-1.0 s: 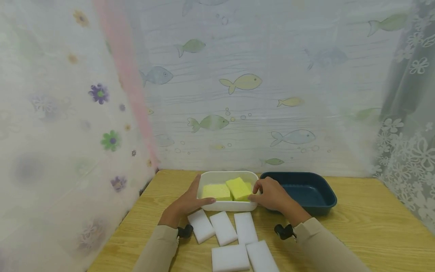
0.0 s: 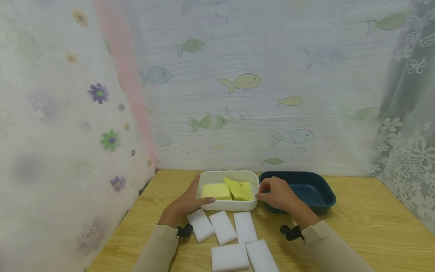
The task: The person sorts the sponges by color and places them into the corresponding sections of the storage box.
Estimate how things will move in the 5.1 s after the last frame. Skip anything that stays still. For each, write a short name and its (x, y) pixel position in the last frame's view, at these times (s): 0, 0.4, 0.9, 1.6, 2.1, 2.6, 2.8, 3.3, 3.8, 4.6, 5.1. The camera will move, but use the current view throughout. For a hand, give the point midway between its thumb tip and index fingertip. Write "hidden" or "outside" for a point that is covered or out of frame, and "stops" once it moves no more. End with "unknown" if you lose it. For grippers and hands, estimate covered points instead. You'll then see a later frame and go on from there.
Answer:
white sponge: (201, 226) (201, 226) (201, 226) (201, 226) (201, 226) (201, 226) (201, 226) (201, 226) (202, 231) (207, 219) (220, 206)
left hand: (204, 185) (204, 185) (204, 184) (204, 184) (203, 182) (192, 191) (189, 201) (195, 216) (196, 220) (198, 205) (210, 197)
right hand: (257, 196) (270, 195) (302, 191) (315, 188) (314, 188) unknown

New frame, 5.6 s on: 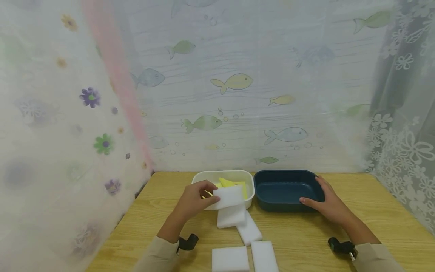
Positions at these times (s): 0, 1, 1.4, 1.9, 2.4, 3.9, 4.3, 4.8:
white sponge: (228, 197) (258, 180) (265, 184) (271, 188) (273, 195) stops
left hand: (217, 194) (246, 187) (257, 190) (263, 191) (265, 193) (241, 193) (225, 208) (225, 220)

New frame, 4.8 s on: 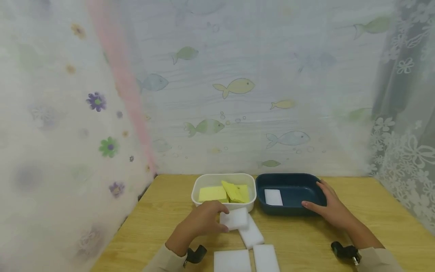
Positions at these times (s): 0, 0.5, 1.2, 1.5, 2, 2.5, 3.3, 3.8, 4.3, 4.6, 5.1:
white sponge: (235, 219) (236, 219) (239, 224) (239, 224) (239, 224) (240, 224) (247, 218) (260, 204) (263, 194) (263, 190) (265, 186)
left hand: (227, 222) (228, 223) (228, 229) (226, 232) (226, 232) (227, 232) (234, 222) (247, 210) (255, 200) (256, 199) (261, 194)

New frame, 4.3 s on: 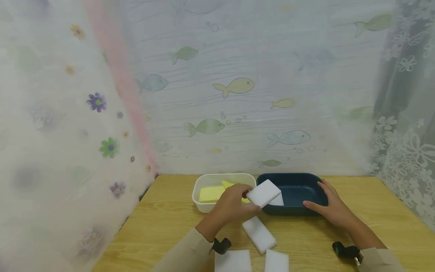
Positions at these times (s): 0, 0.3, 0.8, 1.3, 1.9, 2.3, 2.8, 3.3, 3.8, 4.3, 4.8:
white sponge: (264, 193) (263, 190) (266, 186) (269, 188) (273, 188) (275, 191) (275, 192) (274, 193) stops
left hand: (255, 199) (257, 199) (261, 194) (266, 195) (271, 194) (272, 198) (272, 200) (270, 200) (266, 199) (261, 213) (255, 226)

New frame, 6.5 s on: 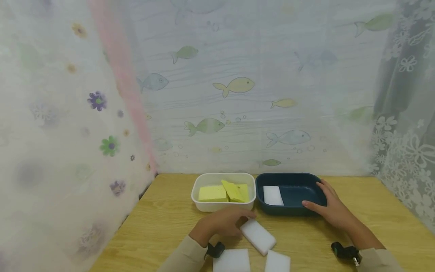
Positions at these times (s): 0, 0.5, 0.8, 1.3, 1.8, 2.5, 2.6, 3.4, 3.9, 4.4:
white sponge: (258, 236) (258, 238) (257, 238) (259, 234) (259, 230) (258, 218) (257, 217) (256, 209) (258, 201) (266, 195)
left hand: (246, 226) (245, 227) (244, 227) (245, 227) (246, 227) (245, 220) (244, 219) (246, 212) (250, 204) (257, 196)

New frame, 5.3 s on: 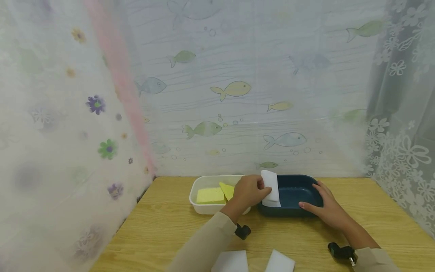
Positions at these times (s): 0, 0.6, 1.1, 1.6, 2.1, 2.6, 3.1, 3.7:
left hand: (264, 190) (267, 191) (265, 194) (262, 197) (263, 195) (261, 196) (252, 207) (240, 232)

